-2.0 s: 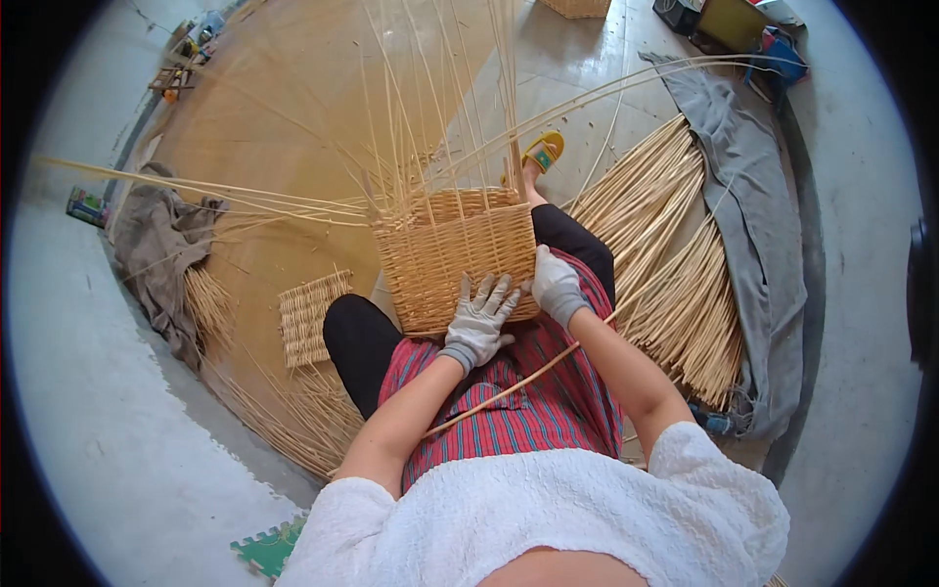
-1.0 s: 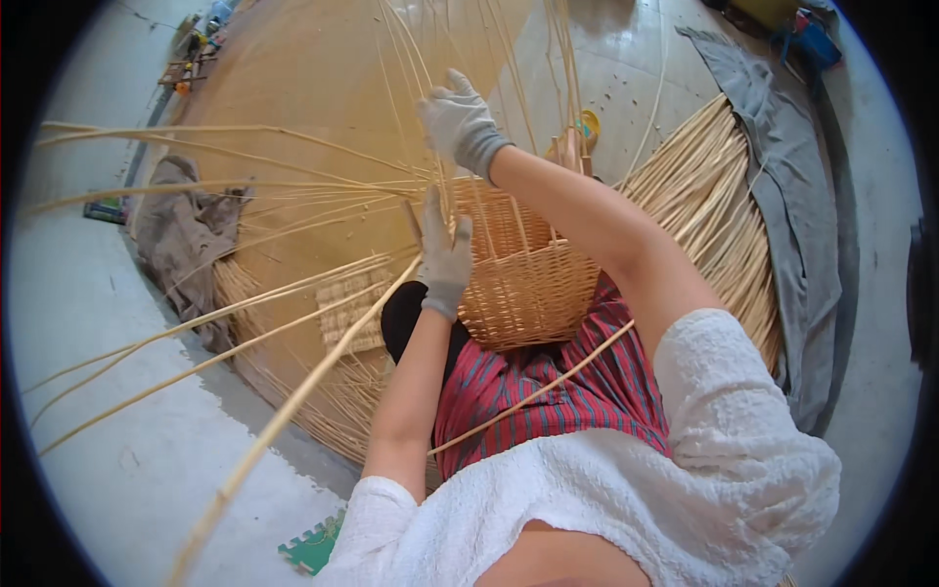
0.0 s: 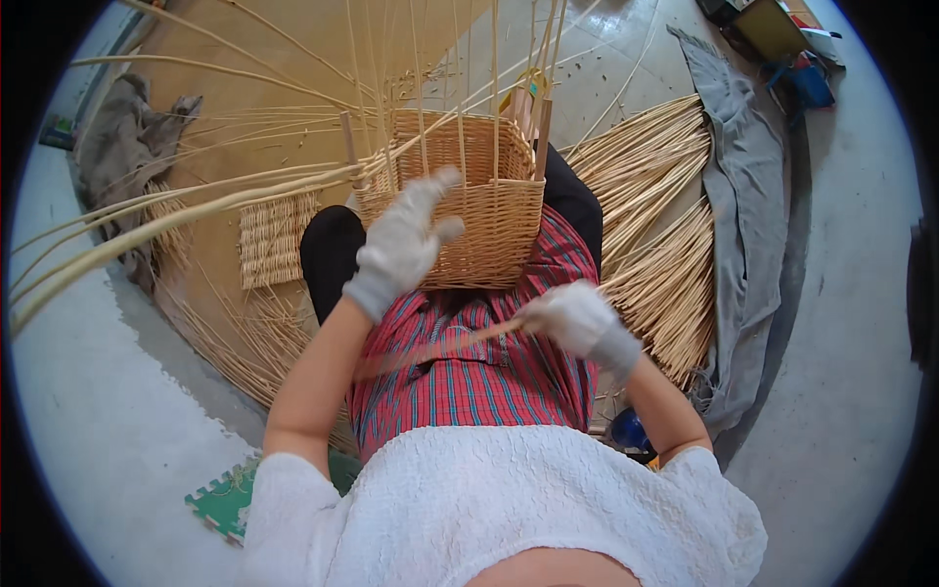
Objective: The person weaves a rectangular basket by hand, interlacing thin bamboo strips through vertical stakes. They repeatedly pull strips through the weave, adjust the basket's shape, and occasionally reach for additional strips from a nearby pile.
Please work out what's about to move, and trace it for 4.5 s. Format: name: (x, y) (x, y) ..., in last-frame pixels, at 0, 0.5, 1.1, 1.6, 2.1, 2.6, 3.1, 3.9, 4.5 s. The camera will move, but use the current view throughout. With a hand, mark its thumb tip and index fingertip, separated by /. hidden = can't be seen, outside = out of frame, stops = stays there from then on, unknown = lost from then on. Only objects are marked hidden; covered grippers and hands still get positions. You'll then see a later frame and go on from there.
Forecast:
rectangular wicker basket in progress: (455, 205) (455, 205) (455, 205) (445, 199) (441, 196) (442, 200) (469, 189) (467, 202) (465, 186)
long thin weaving strip: (514, 324) (670, 182) (645, 164) (560, 132) (629, 160) (664, 188) (356, 203) (587, 69) (590, 76)
left hand: (450, 218)/(445, 180) (484, 237)/(488, 237) (481, 182)/(471, 164) (509, 175)/(504, 197) (534, 211)/(523, 148) (531, 209)/(524, 154) (433, 169)/(434, 160) (593, 99)/(591, 58) (445, 247)/(443, 199)
right hand: (538, 317)/(530, 315) (589, 209)/(587, 194) (613, 174)/(615, 173) (558, 122)/(557, 118) (630, 167)/(613, 157) (654, 190)/(621, 190) (502, 177)/(525, 150) (508, 153)/(514, 148) (559, 154)/(555, 150)

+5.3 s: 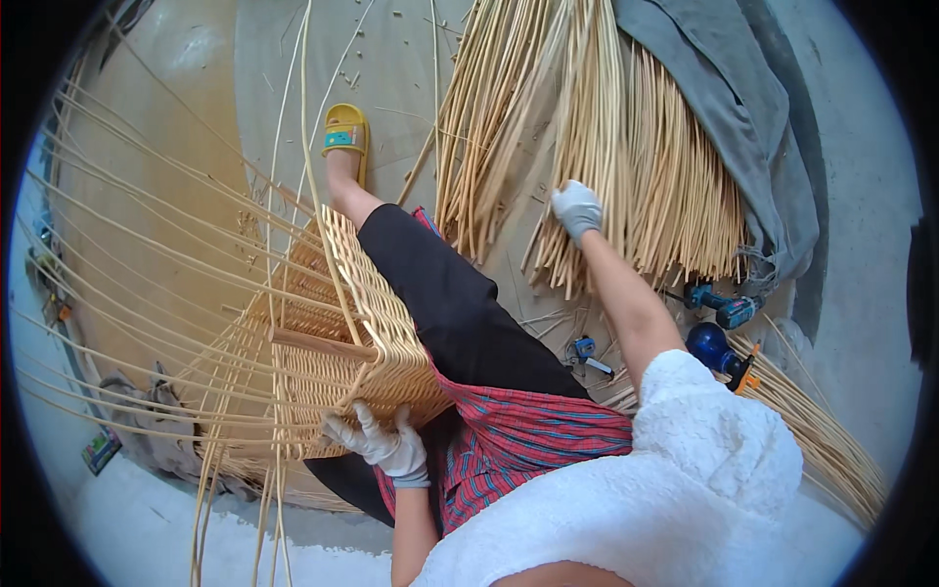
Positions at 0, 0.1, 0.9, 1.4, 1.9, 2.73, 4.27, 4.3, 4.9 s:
rectangular wicker basket in progress: (352, 345) (354, 346) (358, 344) (358, 346) (356, 354) (353, 376) (353, 376) (351, 377) (357, 363)
long thin weaving strip: hidden hidden hidden hidden (586, 133) outside (501, 221) (497, 217) (268, 271)
left hand: (403, 407)/(356, 403) (401, 407)/(355, 402) (401, 406)/(357, 401) (399, 400)/(353, 395) (397, 395)/(354, 388) (415, 530)/(426, 504) (335, 405)/(316, 392) (340, 387)/(328, 372) (350, 353)/(361, 360)
right hand: (549, 184)/(558, 187) (566, 180)/(575, 186) (506, 196)/(510, 202) (549, 200)/(545, 198) (567, 198)/(560, 195) (441, 570)/(398, 555) (452, 281)/(454, 270) (447, 279)/(450, 269) (296, 303)/(259, 258)

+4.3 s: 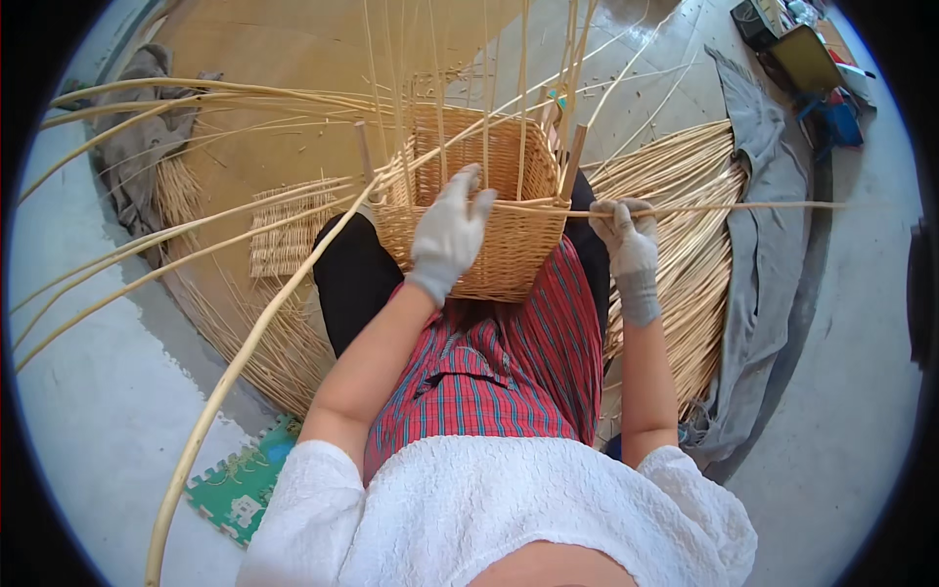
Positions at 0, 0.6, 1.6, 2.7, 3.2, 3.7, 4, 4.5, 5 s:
long thin weaving strip: (660, 210) (595, 105) (743, 210) stops
long thin weaving strip: hidden hidden hidden hidden hidden hidden (656, 207) (644, 226) (658, 349)
pair of long weaving strips: hidden hidden hidden hidden hidden hidden (654, 208) (638, 227) (664, 363)
left hand: (483, 195)/(476, 182) (501, 190)/(487, 205) (566, 334)/(562, 358) (564, 342)/(564, 363) (561, 343)/(564, 364) (563, 343)/(563, 364) (563, 335)/(564, 355) (567, 314)/(562, 325) (377, 349)/(381, 324)
right hand: (623, 208)/(623, 207) (579, 127)/(597, 96) (571, 224)/(580, 229) (577, 241)/(585, 250) (595, 218)/(597, 228) (583, 202)/(589, 212) (621, 238)/(619, 237) (579, 268)/(570, 250) (485, 370)/(488, 358)

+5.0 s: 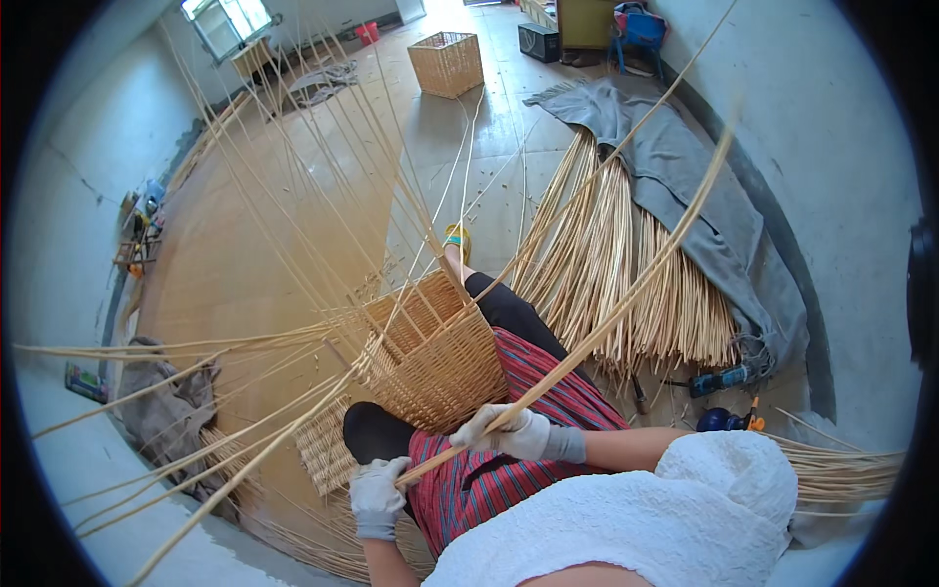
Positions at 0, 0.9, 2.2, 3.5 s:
long thin weaving strip: (602, 335) (542, 252) (393, 261) (502, 240)
pair of long weaving strips: (602, 338) (528, 429) (513, 423) (513, 423)
left hand: (415, 475)/(408, 456) (412, 471)/(409, 458) (416, 339)/(424, 358) (468, 319)/(443, 294)
right hand: (475, 435)/(469, 425) (524, 259)/(523, 258) (393, 264)/(385, 228) (497, 253)/(497, 236)

